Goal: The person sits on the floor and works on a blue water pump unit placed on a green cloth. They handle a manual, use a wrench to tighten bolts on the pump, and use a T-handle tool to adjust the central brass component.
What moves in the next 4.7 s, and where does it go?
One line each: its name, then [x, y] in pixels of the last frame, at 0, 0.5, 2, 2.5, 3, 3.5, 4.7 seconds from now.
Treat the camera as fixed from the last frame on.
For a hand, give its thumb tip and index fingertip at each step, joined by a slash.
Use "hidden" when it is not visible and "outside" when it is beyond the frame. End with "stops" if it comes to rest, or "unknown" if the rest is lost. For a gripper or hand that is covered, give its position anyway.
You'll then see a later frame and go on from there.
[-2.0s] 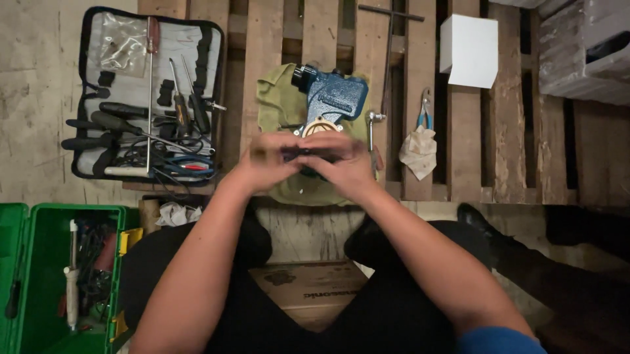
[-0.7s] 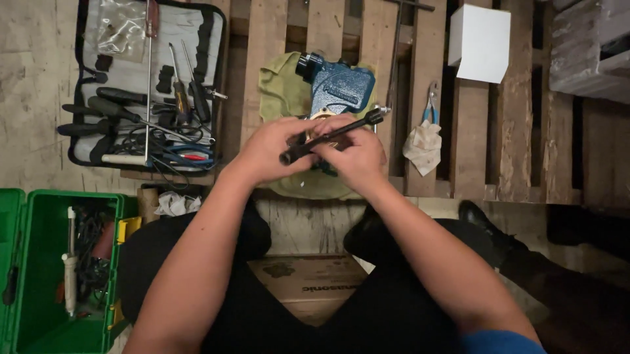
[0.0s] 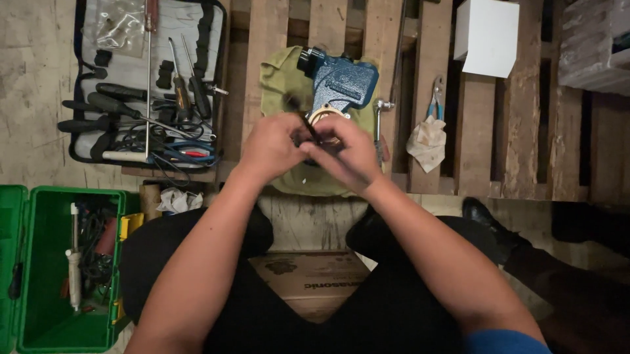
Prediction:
black Y-shaped socket wrench: [313, 133] [317, 128] [401, 141] [372, 164] [364, 171] stops
left hand: [315, 153]/[304, 139] [306, 153]/[311, 128] [321, 140]/[304, 137] [316, 146]/[297, 142] [311, 143]/[296, 144] [321, 139]/[300, 143] [318, 142]/[293, 144]
right hand: [303, 148]/[309, 134] [317, 135]/[308, 130] [398, 148]/[403, 148] [371, 170]/[378, 170] [364, 175]/[373, 173] [377, 165]/[382, 168] [363, 167]/[373, 163]

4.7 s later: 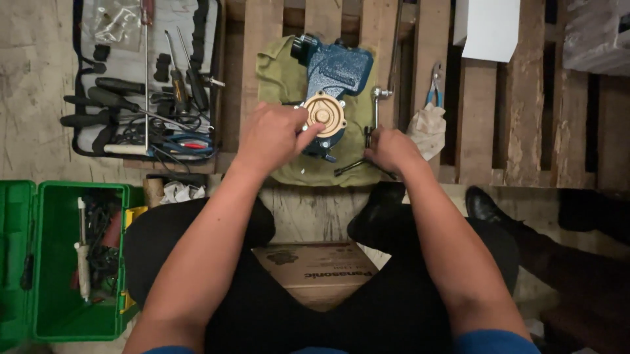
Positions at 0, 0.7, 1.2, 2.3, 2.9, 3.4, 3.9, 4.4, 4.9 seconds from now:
left hand: [318, 126]/[293, 129] [310, 135]/[305, 130] [286, 95]/[287, 106] [247, 155]/[250, 155] [253, 163]/[250, 155] [244, 160]/[246, 153] [310, 153]/[309, 105] [316, 148]/[316, 109] [315, 145]/[310, 111]
right hand: [365, 153]/[376, 149] [367, 145]/[376, 146] [367, 143]/[374, 144] [365, 129]/[374, 133] [363, 130]/[371, 132] [324, 138]/[331, 82] [324, 150]/[329, 99] [335, 143]/[331, 98] [350, 139]/[354, 130]

